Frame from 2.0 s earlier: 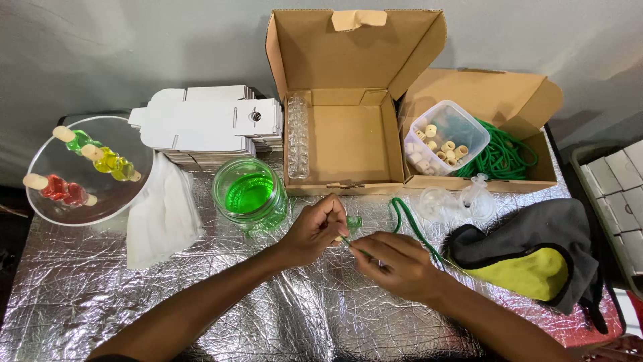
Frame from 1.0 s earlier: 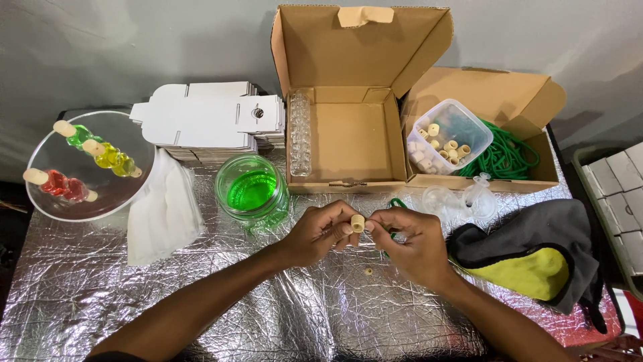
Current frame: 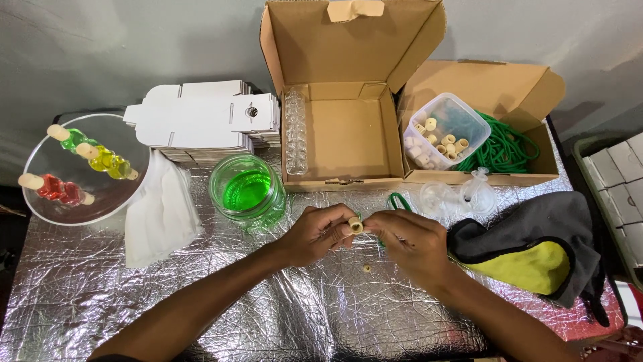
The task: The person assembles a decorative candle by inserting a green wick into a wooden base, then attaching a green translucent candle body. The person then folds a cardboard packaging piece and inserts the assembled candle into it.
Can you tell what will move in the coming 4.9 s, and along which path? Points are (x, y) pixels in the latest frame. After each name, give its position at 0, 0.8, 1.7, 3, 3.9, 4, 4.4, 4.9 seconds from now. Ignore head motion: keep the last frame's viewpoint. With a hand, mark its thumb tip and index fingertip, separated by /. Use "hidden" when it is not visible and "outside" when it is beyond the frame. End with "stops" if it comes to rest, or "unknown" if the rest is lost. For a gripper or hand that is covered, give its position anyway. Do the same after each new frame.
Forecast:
ribbed wooden cap: (356, 226) (355, 227) (359, 246) (355, 232) (357, 225) (357, 224) (359, 233) (366, 249)
green cord: (398, 204) (403, 206) (403, 200) (414, 204) (412, 201) (412, 200) (414, 201) (355, 222)
left hand: (351, 225)/(357, 233) (350, 234)/(356, 223) (346, 235)/(366, 238) (343, 223)/(344, 231) (352, 226)/(347, 217) (349, 223)/(348, 220) (339, 214)/(343, 224) (341, 209)/(340, 212)
right hand: (373, 222)/(366, 220) (361, 239)/(367, 206) (363, 249)/(355, 225) (357, 240)/(357, 210) (365, 232)/(355, 216) (362, 233)/(354, 217) (360, 238)/(358, 231) (366, 243)/(355, 235)

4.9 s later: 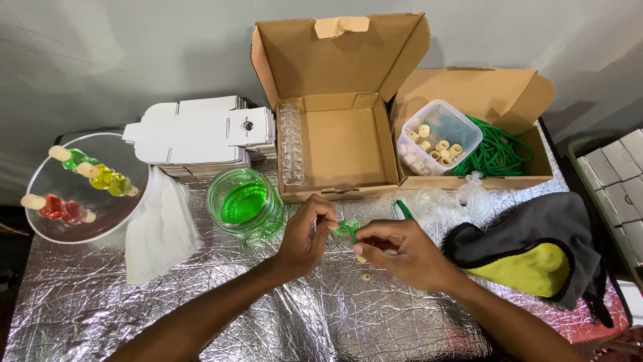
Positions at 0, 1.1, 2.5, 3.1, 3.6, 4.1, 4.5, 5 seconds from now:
ribbed wooden cap: (362, 257) (355, 237) (339, 232) (343, 241) (341, 236) (344, 239) (339, 230) (342, 235)
green cord: (350, 230) (363, 252) (365, 243) (365, 239) (365, 225) (377, 228) (367, 229) (366, 243)
left hand: (335, 218)/(334, 221) (352, 244)/(347, 239) (344, 234)/(352, 223) (347, 241)/(346, 234) (340, 236)/(339, 230) (343, 243)/(344, 233) (341, 235)/(344, 222) (348, 239)/(351, 229)
right hand: (361, 251)/(350, 243) (361, 238)/(361, 239) (376, 247)/(380, 248) (373, 222)/(366, 223) (354, 257)/(359, 245) (347, 263)/(342, 255) (365, 273)/(372, 278) (364, 257)/(373, 192)

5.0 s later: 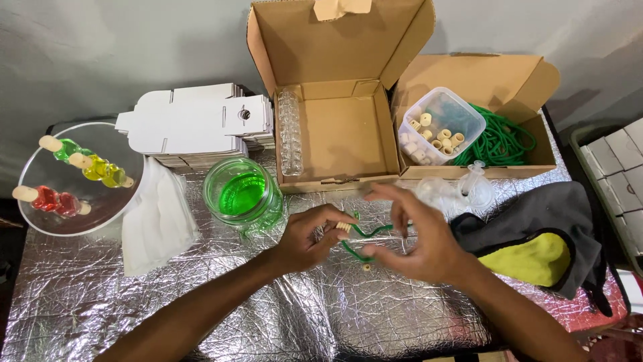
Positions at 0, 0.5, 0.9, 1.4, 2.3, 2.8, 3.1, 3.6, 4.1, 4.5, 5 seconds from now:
ribbed wooden cap: (344, 227) (321, 204) (325, 200) hidden hidden hidden (310, 210) (328, 211) (317, 205) hidden hidden
green cord: (368, 235) (354, 208) (354, 198) (364, 201) (360, 211) (371, 250) (355, 221) (356, 210) (370, 228) (359, 226) (343, 213)
small wooden bead: (366, 266) (366, 266) (366, 266) (365, 264) (391, 212) hidden hidden hidden hidden hidden hidden
left hand: (349, 231)/(352, 221) (315, 204)/(329, 200) (330, 203)/(329, 196) (324, 219)/(337, 201) (326, 209)/(338, 206) (360, 274)/(370, 271) (317, 219)/(335, 221) (324, 225)/(337, 200) (348, 238)/(359, 229) (350, 228)/(352, 221) (334, 216)/(337, 210)
right hand: (366, 250)/(375, 184) (387, 211)/(371, 216) (375, 209)/(369, 199) (367, 289)/(365, 270) (399, 213)/(379, 212) (370, 256)/(361, 242) (397, 224)/(382, 246) (381, 213)/(379, 234) (378, 235)/(368, 233) (457, 279)/(462, 258) (455, 299)/(455, 271)

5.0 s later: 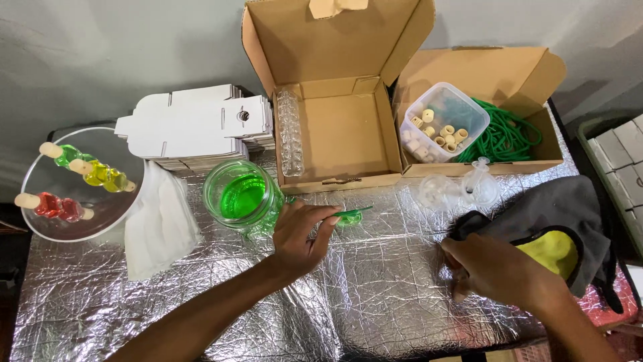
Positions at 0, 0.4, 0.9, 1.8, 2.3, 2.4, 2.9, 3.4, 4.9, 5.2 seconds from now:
green cord: (345, 213) (347, 217) (348, 230) (364, 227) (361, 231) (365, 228) (332, 241) (326, 240) (342, 247) (341, 249)
left hand: (335, 216)/(338, 210) (338, 219)/(340, 214) (333, 223)/(344, 219) (351, 229)/(358, 225) (351, 232)/(357, 228) (353, 232)/(357, 227) (357, 233)/(358, 227) (356, 234)/(358, 225) (359, 235)/(364, 226) (359, 233)/(364, 226)
right hand: (460, 297)/(459, 269) (421, 273)/(411, 269) (366, 237)/(366, 255) (375, 236)/(372, 222) (369, 240)/(363, 227) (368, 238)/(365, 216) (368, 236)/(362, 225) (368, 237)/(362, 221) (373, 228)/(370, 225) (371, 228)/(370, 226)

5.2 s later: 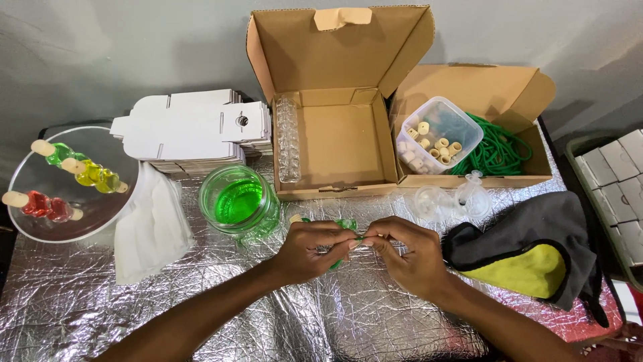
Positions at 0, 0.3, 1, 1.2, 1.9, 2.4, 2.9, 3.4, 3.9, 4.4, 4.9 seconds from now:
green cord: (337, 259) (307, 224) (306, 220) (305, 220) (325, 242) stops
small wooden bead: hidden hidden hidden hidden hidden hidden (368, 235) (367, 235) (364, 244) (362, 244) (357, 242)
right hand: (367, 239)/(366, 238) (367, 239)/(364, 232) (369, 238)/(364, 236) (367, 236)/(362, 238) (376, 226)/(367, 228) (373, 241)/(371, 230) (370, 240)/(366, 231) (368, 242)/(367, 231) (364, 249)/(365, 245) stops

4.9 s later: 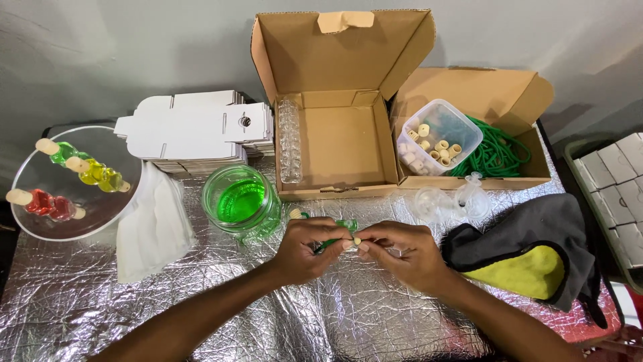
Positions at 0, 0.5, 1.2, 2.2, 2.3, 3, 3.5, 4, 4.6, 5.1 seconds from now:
ribbed wooden cap: (295, 214) (296, 214) (296, 215) (339, 244) (334, 234) (347, 236) (342, 230) (344, 228) (353, 237) (357, 238)
green cord: (328, 243) (321, 241) (329, 245) (421, 218) (405, 234) (378, 274) (384, 237) (383, 232) (390, 242) (386, 242)
small wooden bead: (358, 241) (356, 244) (357, 245) (353, 241) (347, 232) (363, 230) (373, 229) (369, 230) (362, 238) (368, 235)
left hand: (349, 240)/(357, 238) (349, 240)/(350, 242) (357, 247)/(359, 237) (356, 249)/(355, 238) (353, 238)/(352, 227) (344, 239)/(357, 216) (345, 233)/(351, 216) (347, 233)/(351, 213) (354, 245)/(353, 219) (359, 249)/(355, 224)
right hand: (366, 248)/(358, 237) (367, 248)/(359, 238) (366, 252)/(361, 241) (499, 195)/(500, 191) (470, 209)/(467, 206) (356, 255)/(356, 239) (371, 240)/(368, 231) (371, 238)/(365, 228) (368, 244)/(362, 237) (359, 247)/(362, 235)

